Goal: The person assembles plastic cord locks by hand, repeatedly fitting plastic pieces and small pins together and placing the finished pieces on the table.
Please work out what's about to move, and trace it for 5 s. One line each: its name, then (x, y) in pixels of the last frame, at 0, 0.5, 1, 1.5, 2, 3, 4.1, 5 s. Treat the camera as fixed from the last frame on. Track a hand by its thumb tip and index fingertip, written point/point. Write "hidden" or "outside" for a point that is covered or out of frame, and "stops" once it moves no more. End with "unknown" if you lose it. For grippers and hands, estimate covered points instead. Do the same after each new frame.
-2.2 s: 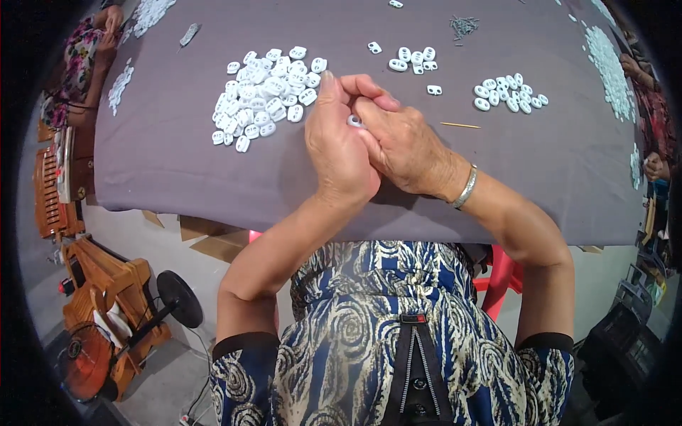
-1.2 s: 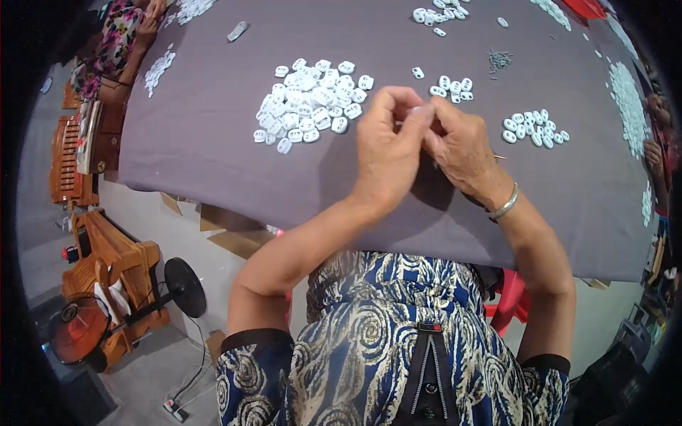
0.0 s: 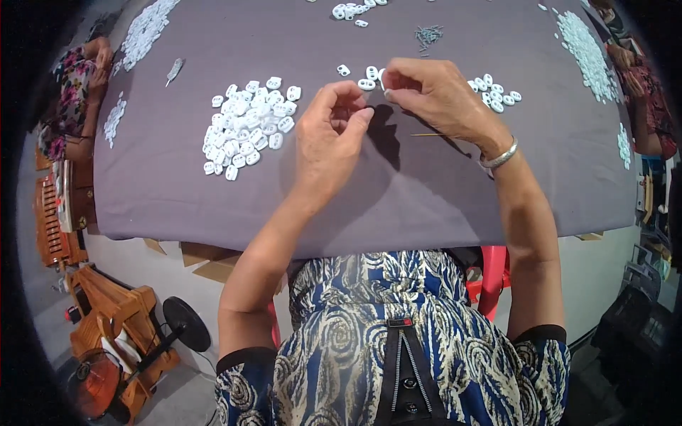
white two-hole cord lock insert: (383, 81) (360, 97) (353, 98) (360, 102) (357, 108) (368, 113) hidden (357, 114)
left hand: (368, 112)/(362, 94) (361, 107)/(347, 82) (349, 100)/(348, 84) (350, 106)/(342, 82) (350, 111)/(338, 84) (365, 113)/(351, 94) unknown
right hand: (395, 94)/(394, 88) (369, 89)/(366, 89) (367, 107)/(368, 102) (371, 102)/(366, 91) (366, 98)/(370, 97) (423, 55)/(427, 52) (368, 94)/(370, 104) (362, 100)/(371, 106)

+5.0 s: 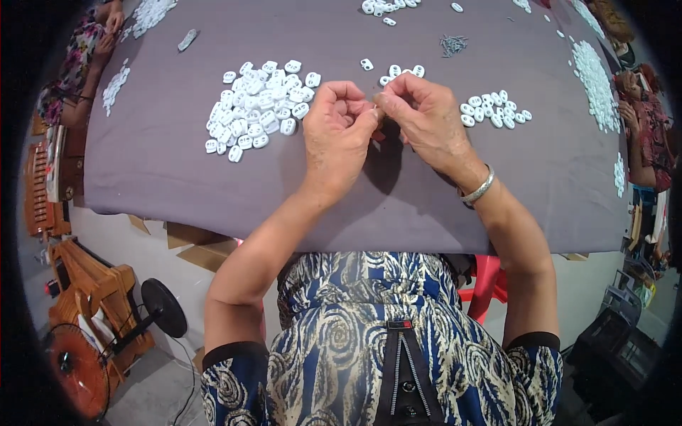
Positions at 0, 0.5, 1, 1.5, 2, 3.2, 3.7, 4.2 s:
white two-hole cord lock insert: (376, 110) (385, 108) (386, 109) (387, 111) (389, 110) (392, 112) (389, 113) (386, 107)
white oval cord lock shell: (418, 70) (418, 70) (418, 71) (419, 81) (410, 100) (390, 96) (385, 103) (383, 97)
left hand: (377, 106)/(360, 90) (382, 109)/(366, 91) (384, 110)/(367, 92) (383, 111)/(368, 95) (385, 111)/(370, 93) (389, 114)/(377, 94) (387, 113)/(374, 94) (379, 106)/(369, 89)
right hand: (382, 96)/(388, 104) (453, 48)/(448, 53) (424, 71)/(423, 62) (426, 79)/(424, 73) (416, 104)/(417, 92) (400, 93)/(395, 89) (393, 99)/(387, 97) (386, 109)/(385, 91)

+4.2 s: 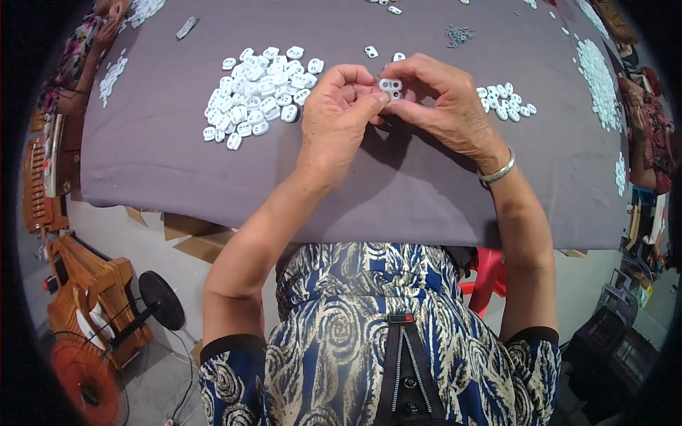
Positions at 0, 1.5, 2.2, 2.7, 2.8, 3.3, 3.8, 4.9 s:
white two-hole cord lock insert: (392, 95) (380, 118) (351, 112) (354, 106) hidden hidden hidden hidden
white oval cord lock shell: (390, 84) (379, 109) (351, 110) (354, 102) hidden hidden hidden hidden
white two-hole cord lock insert: (425, 75) (425, 75) (425, 75) (425, 75) (425, 75) (425, 75) (418, 77) (380, 84)
left hand: (385, 94)/(375, 77) (353, 81)/(385, 69) (320, 71)/(370, 87) (333, 66)/(364, 76) (361, 77)/(364, 78) (280, 49)/(278, 51) (357, 86)/(346, 69) (380, 89)/(371, 60)
right hand: (392, 97)/(391, 79) (362, 135)/(383, 112) (348, 128)/(360, 117) (347, 118)/(363, 105) (353, 109)/(373, 103) (428, 58)/(432, 58) (422, 76)/(425, 72) (393, 89)/(390, 93)

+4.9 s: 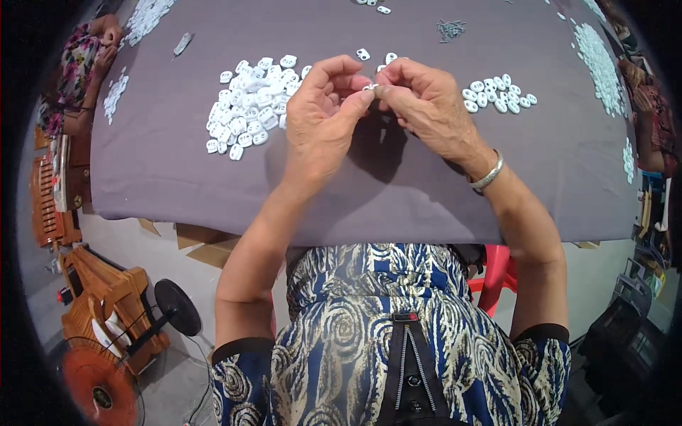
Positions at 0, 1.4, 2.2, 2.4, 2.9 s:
white two-hole cord lock insert: (371, 87) (385, 98) (389, 104) (388, 106) (381, 100)
left hand: (371, 92)/(360, 64) (381, 100)/(368, 80) (385, 107)/(374, 82) (385, 107)/(374, 83) (379, 101)/(368, 85)
right hand: (384, 91)/(382, 95) (406, 68)/(399, 68) (387, 86)/(388, 94) (387, 89)/(389, 95) (388, 81)/(388, 86)

